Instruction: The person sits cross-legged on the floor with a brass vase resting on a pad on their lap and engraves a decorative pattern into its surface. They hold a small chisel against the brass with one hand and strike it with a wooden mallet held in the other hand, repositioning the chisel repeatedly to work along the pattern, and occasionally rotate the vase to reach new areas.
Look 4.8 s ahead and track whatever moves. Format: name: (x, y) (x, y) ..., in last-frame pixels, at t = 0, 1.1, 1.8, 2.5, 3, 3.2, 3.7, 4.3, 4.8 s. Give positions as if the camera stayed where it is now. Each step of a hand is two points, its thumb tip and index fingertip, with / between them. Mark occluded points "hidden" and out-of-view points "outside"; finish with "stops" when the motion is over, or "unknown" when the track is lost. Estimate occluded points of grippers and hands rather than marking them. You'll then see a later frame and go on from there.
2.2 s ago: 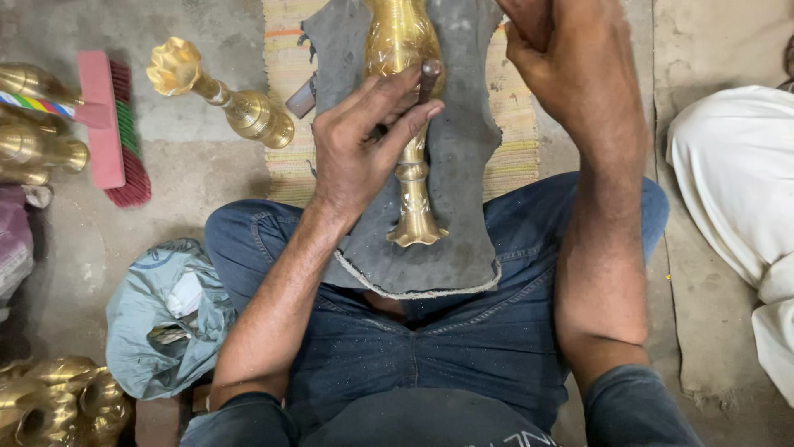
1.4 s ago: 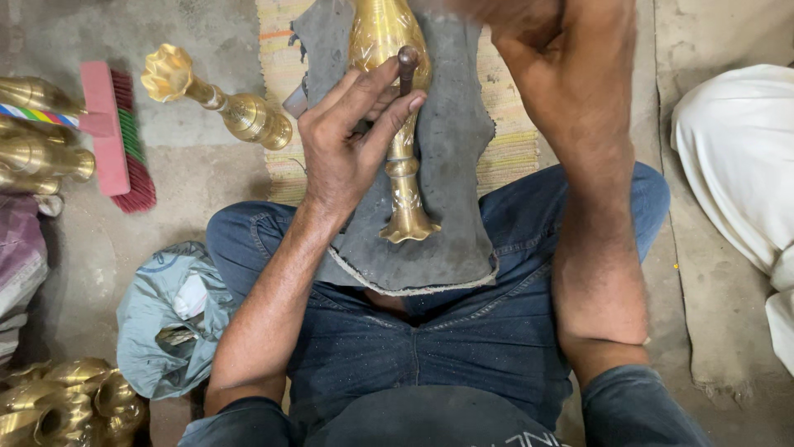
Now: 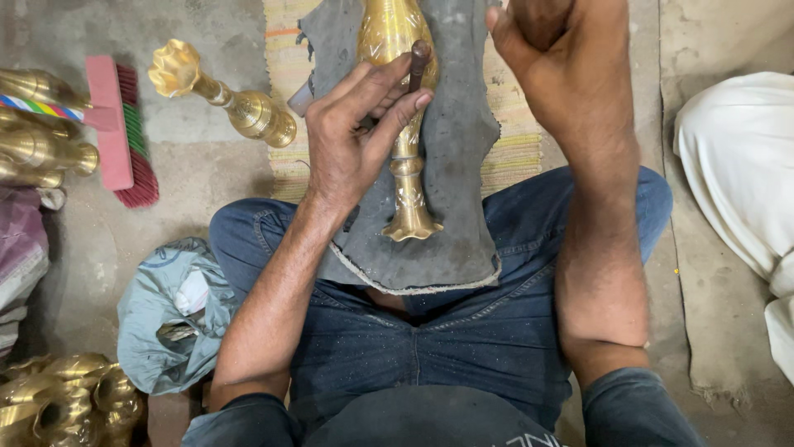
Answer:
small metal chisel: (417, 72) (416, 73) (413, 75) (419, 65) (422, 69) (405, 77) (421, 87) (413, 81) (395, 74)
wooden block mallet: (541, 19) (525, 22) (475, 29) (497, 13) (536, 17) (494, 19) (519, 18) (498, 18) (487, 18)
left hand: (422, 104)/(410, 59) (420, 103)/(410, 57) (420, 96)/(411, 55) (425, 96)/(414, 52) (427, 100)/(414, 55) (415, 102)/(406, 58) (424, 116)/(418, 72) (420, 108)/(406, 68) (407, 96)/(397, 54)
right hand: (520, 34)/(531, 19) (521, 52)/(528, 12) (530, 52)/(535, 14) (511, 21)/(550, 21) (540, 44)/outside (533, 43)/(539, 3) (511, 43)/outside (509, 43)/(530, 31) (518, 35)/(531, 0)

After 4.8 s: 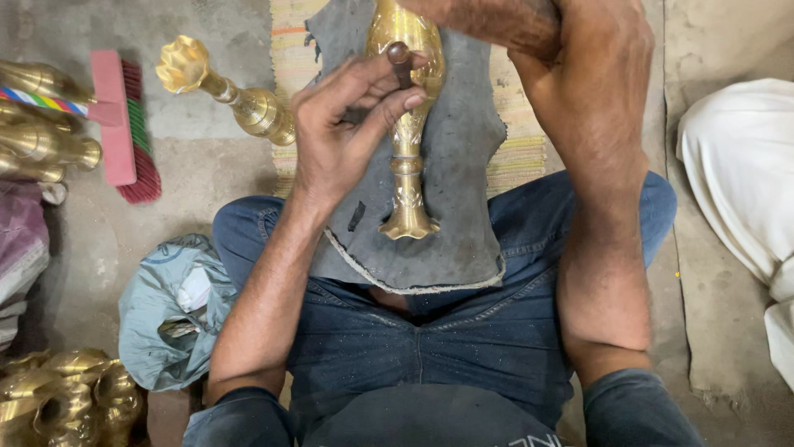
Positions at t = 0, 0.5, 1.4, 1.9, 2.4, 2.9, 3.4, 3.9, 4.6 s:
small metal chisel: (403, 73) (429, 72) (422, 70) (423, 70) (423, 72) (425, 72) (422, 74) (443, 72) (402, 70)
wooden block mallet: (496, 20) (485, 16) (558, 16) (505, 15) (560, 15) (496, 20) (480, 23) (571, 10) (515, 5)
left hand: (414, 96)/(406, 53) (427, 103)/(426, 57) (421, 97)/(418, 54) (424, 99)/(423, 53) (424, 101)/(422, 57) (423, 101)/(423, 55) (421, 101)/(421, 62) (440, 101)/(443, 57) (411, 94)/(415, 52)
right hand: (526, 37)/(541, 2) (540, 34)/outside (521, 16)/(554, 36) (519, 19)/(536, 9) (521, 19)/(554, 27) (509, 28)/(528, 20) (521, 26)/(542, 0) (533, 17)/outside (546, 23)/outside

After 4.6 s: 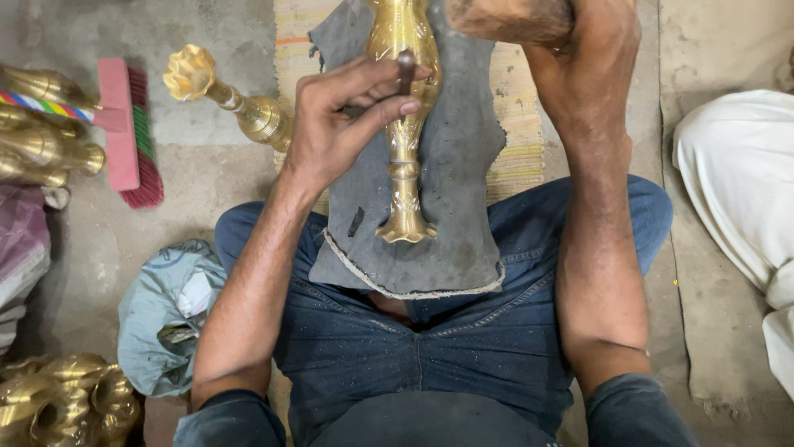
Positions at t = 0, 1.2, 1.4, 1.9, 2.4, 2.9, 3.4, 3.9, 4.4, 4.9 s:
small metal chisel: (406, 79) (417, 85) (418, 90) (408, 191) (376, 93) (355, 87) (340, 83) (386, 95) (397, 86) (403, 93)
wooden block mallet: (515, 19) (500, 25) (498, 26) (439, 26) (422, 26) (410, 21) (423, 24) (464, 19) (422, 28) (466, 35)
left hand: (414, 103)/(418, 62) (418, 111)/(413, 70) (415, 118)/(409, 76) (424, 194)/(413, 183) (394, 116)/(376, 80) (372, 94)/(358, 67) (355, 88)/(343, 64) (404, 107)/(383, 77) (411, 107)/(390, 78) (412, 105)/(397, 81)
right hand: (545, 36)/(559, 3) (520, 43)/(529, 17) (513, 50)/(525, 21) (394, 72)/outside (386, 76)/outside (379, 82)/(425, 3) (386, 88)/outside (433, 56)/outside (495, 38)/outside (530, 46)/(521, 11)

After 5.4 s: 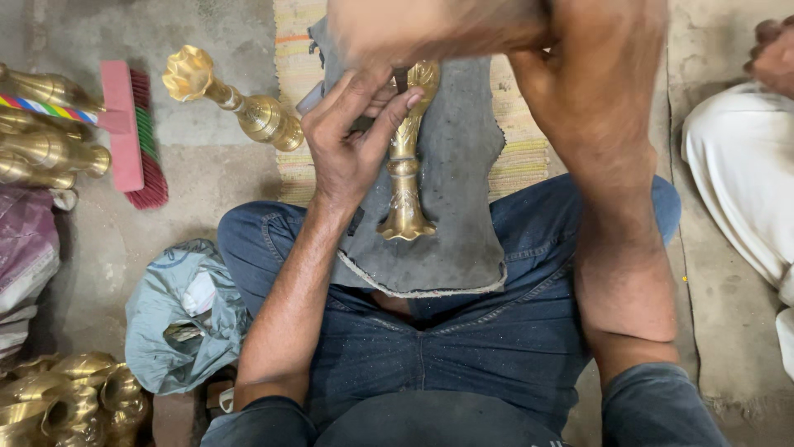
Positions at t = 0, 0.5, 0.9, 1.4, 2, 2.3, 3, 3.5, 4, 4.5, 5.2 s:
small metal chisel: (401, 79) (402, 75) (404, 72) (405, 70) (407, 69) (407, 76) (404, 75) (407, 83) (422, 87) (414, 89) (397, 78)
wooden block mallet: (459, 26) (525, 20) (488, 19) (529, 23) (521, 20) (468, 32) (466, 31) (465, 26) (472, 27) (468, 31) (465, 27)
left hand: (409, 98)/(393, 66) (411, 97)/(394, 59) (411, 95)/(395, 60) (413, 95)/(397, 56) (414, 95)/(400, 59) (412, 92)/(398, 63) (411, 90)/(397, 57) (412, 104)/(397, 68) (421, 109)/(415, 70) (421, 104)/(406, 68) (407, 97)/(392, 67)
right hand: (525, 43)/(532, 20) (522, 48)/(529, 11) (520, 40)/(537, 25) (513, 30)/(526, 13) (534, 41)/(539, 18) (523, 45)/(538, 19) (530, 39)/(535, 12) (539, 41)/(546, 18) (509, 33)/(524, 24) (516, 30)/(525, 5) (542, 40)/(545, 11)

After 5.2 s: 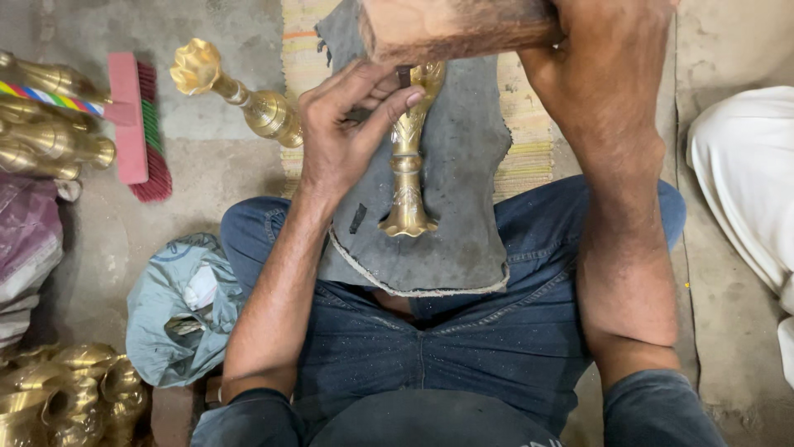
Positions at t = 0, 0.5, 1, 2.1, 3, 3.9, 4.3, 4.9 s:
small metal chisel: (404, 77) (411, 71) (409, 69) (412, 69) (412, 75) (419, 70) (419, 68) (408, 79)
wooden block mallet: (474, 27) (491, 22) (488, 21) (527, 26) (474, 33) (533, 25) (488, 26) (483, 22)
left hand: (413, 97)/(400, 66) (418, 98)/(406, 57) (419, 95)/(407, 56) (418, 97)/(407, 58) (418, 98)/(406, 59) (423, 99)/(410, 59) (423, 94)/(410, 53) (413, 107)/(407, 68)
right hand: (551, 42)/(555, 13) (566, 34)/(572, 14) (517, 29)/(541, 17) (516, 33)/(538, 20) (522, 46)/(536, 24) (531, 45)/(542, 21) (534, 40)/(547, 15) (538, 35)/(555, 13)

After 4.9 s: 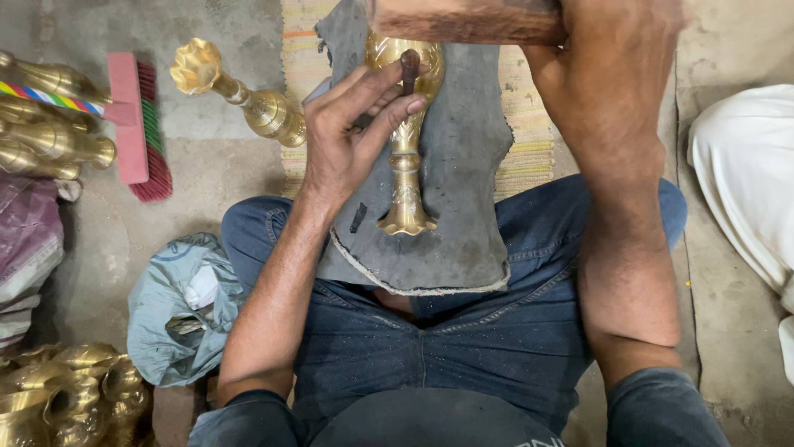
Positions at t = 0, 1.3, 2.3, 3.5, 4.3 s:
small metal chisel: (408, 78) (372, 75) (410, 66) stops
wooden block mallet: (484, 21) (516, 17) (573, 12) (473, 25) (536, 22)
left hand: (414, 106)/(407, 67) (401, 92)/(384, 55) (414, 94)/(407, 55) stops
right hand: (538, 34)/(556, 12) (528, 37)/(546, 18) (542, 36)/(553, 2) (519, 29)/(533, 14) (526, 42)/(538, 11)

